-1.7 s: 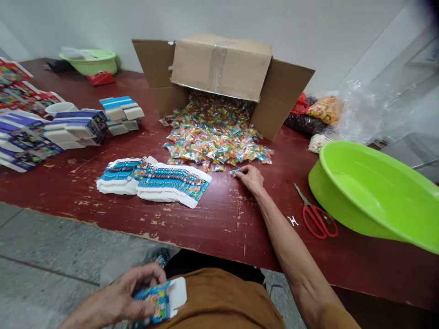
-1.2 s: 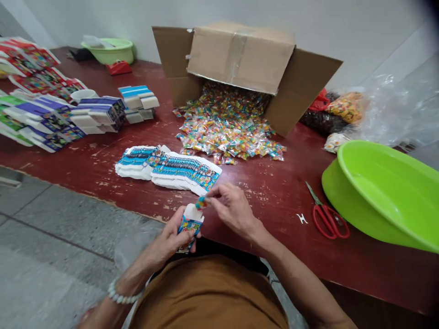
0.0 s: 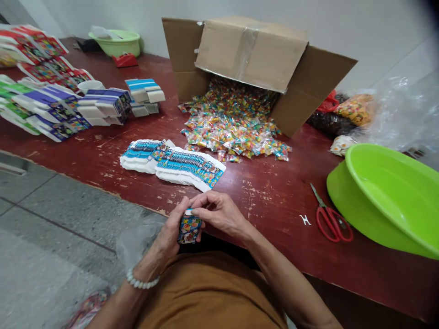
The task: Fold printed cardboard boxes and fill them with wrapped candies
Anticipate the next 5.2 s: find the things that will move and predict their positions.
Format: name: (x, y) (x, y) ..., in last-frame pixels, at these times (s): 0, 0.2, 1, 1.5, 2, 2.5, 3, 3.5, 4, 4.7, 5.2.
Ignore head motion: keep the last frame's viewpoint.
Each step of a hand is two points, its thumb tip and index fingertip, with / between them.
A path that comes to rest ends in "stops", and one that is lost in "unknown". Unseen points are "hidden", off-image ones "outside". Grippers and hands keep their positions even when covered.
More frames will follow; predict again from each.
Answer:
blue printed candy box: (189, 228) (188, 228) (184, 228) (181, 232) hidden hidden hidden hidden hidden hidden hidden
blue printed candy box: (211, 175) (211, 175) (211, 175) (211, 175) (211, 175) (211, 177) (215, 184) (207, 211) (212, 191) (209, 215) (204, 212)
left hand: (189, 196)/(206, 201) (193, 199)/(201, 196) (187, 196)/(204, 208) (187, 203)/(195, 198) (167, 207)/(168, 197) (203, 186)/(203, 169) (209, 185)/(210, 176) (217, 216)/(218, 211) (221, 200)/(209, 181) (213, 197)/(207, 196) (204, 185)/(222, 194)
right hand: (191, 210)/(193, 214) (191, 211)/(191, 214) (185, 206)/(188, 211) (182, 220)/(180, 219) (211, 176)/(218, 160) (212, 175)/(224, 166) (228, 169)/(230, 171) (219, 180)/(217, 171) (214, 187)/(212, 188) (214, 193)/(217, 181) (209, 196)/(219, 175)

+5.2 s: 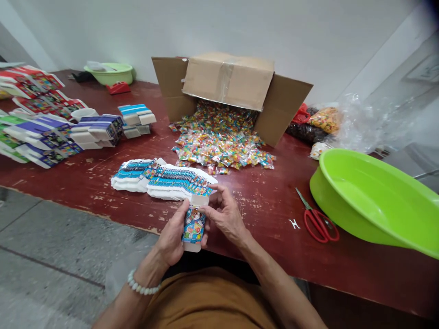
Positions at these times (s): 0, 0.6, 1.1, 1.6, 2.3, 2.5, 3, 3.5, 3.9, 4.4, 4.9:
blue printed candy box: (194, 226) (195, 223) (197, 223) (197, 224) (204, 252) (189, 270) (189, 238) (195, 240) (194, 238) (191, 238) (184, 241)
wrapped candy packet: hidden hidden hidden hidden hidden (221, 176) (210, 198) (197, 216) hidden hidden hidden
left hand: (194, 199)/(212, 206) (194, 197)/(202, 207) (190, 197)/(205, 204) (194, 199)/(206, 221) (204, 232)/(203, 220) (184, 257)/(180, 252) (191, 248)/(197, 230) (201, 246)/(207, 219) (199, 219)/(206, 224) (185, 206)/(205, 210) (191, 213)/(199, 215)
right hand: (198, 209)/(208, 189) (199, 204)/(202, 195) (197, 206)/(199, 205) (197, 208)/(200, 207) (218, 180)/(213, 175) (222, 178)/(220, 173) (213, 193)/(210, 190) (202, 212)/(198, 212) (197, 222)/(196, 213) (193, 221)/(192, 221) (186, 232)/(187, 230)

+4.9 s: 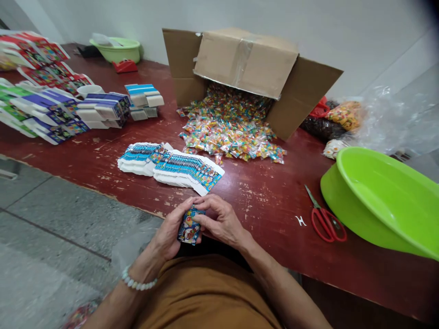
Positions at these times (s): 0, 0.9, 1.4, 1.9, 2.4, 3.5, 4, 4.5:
blue printed candy box: (210, 178) (204, 201) (199, 222) (206, 202) (206, 221) (205, 218) (188, 247) hidden
left hand: (197, 199)/(205, 202) (177, 202)/(171, 187) (218, 226)/(215, 236) (215, 207)/(207, 198) (208, 200)/(204, 201) (204, 193)/(214, 193) (197, 233)/(195, 229) unknown

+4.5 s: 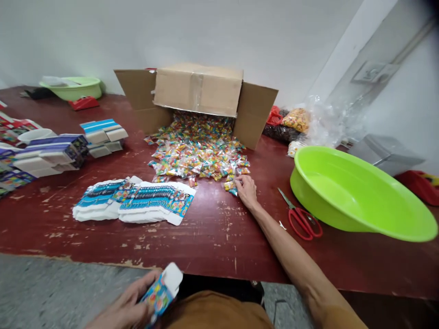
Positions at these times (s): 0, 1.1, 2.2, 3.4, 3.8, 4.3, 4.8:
blue printed candy box: hidden (188, 254) (179, 262) (155, 270) (127, 304) hidden hidden
blue printed candy box: (180, 204) (180, 204) (180, 204) (180, 204) (180, 204) (179, 211) (159, 251)
wrapped candy packet: (230, 186) (194, 239) hidden hidden hidden hidden hidden
right hand: (235, 180)/(234, 180) (195, 230)/(196, 214) (183, 239)/(181, 224) (150, 269)/(149, 261) (182, 208)/(189, 189) (186, 203)/(195, 195) (176, 217)/(182, 220)

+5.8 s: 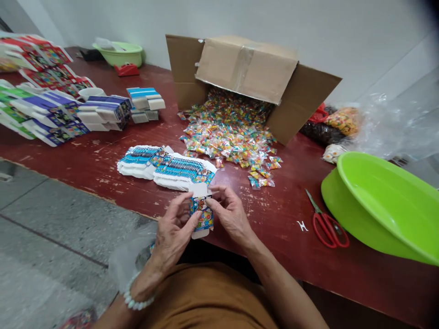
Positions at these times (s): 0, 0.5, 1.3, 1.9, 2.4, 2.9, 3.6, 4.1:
blue printed candy box: (201, 215) (200, 224) (196, 224) (197, 255) (175, 242) (201, 237) (197, 234) (192, 237)
wrapped candy packet: (254, 183) (254, 183) (254, 183) (255, 180) (241, 188) (206, 221) hidden hidden
left hand: (204, 211)/(191, 194) (204, 206)/(194, 199) (192, 197)/(202, 189) (197, 233)/(194, 228) (180, 248)/(185, 233) (207, 245)/(210, 224) (200, 207)/(207, 210) (189, 204)/(207, 204)
right hand: (206, 200)/(210, 189) (204, 201)/(206, 198) (201, 203)/(204, 204) (247, 184)/(251, 177) (246, 187)/(239, 187) (208, 209)/(201, 208) (202, 218)/(200, 218) (195, 219)/(199, 223)

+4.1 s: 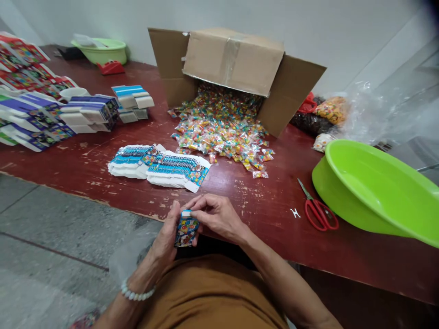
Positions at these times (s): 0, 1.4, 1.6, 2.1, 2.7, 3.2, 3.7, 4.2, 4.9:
blue printed candy box: (198, 175) (196, 182) (200, 177) (199, 209) (202, 192) (194, 201) (197, 198) (194, 220) (184, 228)
blue printed candy box: hidden hidden hidden hidden hidden (222, 199) (219, 190) (215, 181) (215, 181)
left hand: (182, 199)/(201, 199) (187, 193)/(185, 180) (181, 188)/(176, 176) (204, 212)/(214, 201) (212, 204)/(204, 190) (205, 204)/(204, 198) (204, 201)/(188, 185) (195, 193)/(190, 199) (191, 190)/(183, 208)
right hand: (188, 213)/(192, 217) (210, 169)/(211, 171) (215, 166)/(216, 169) (196, 187)/(199, 171) (197, 194)/(199, 186) (215, 186)/(217, 173) (201, 185)/(209, 177) (199, 191)/(202, 197) (190, 201)/(197, 207)

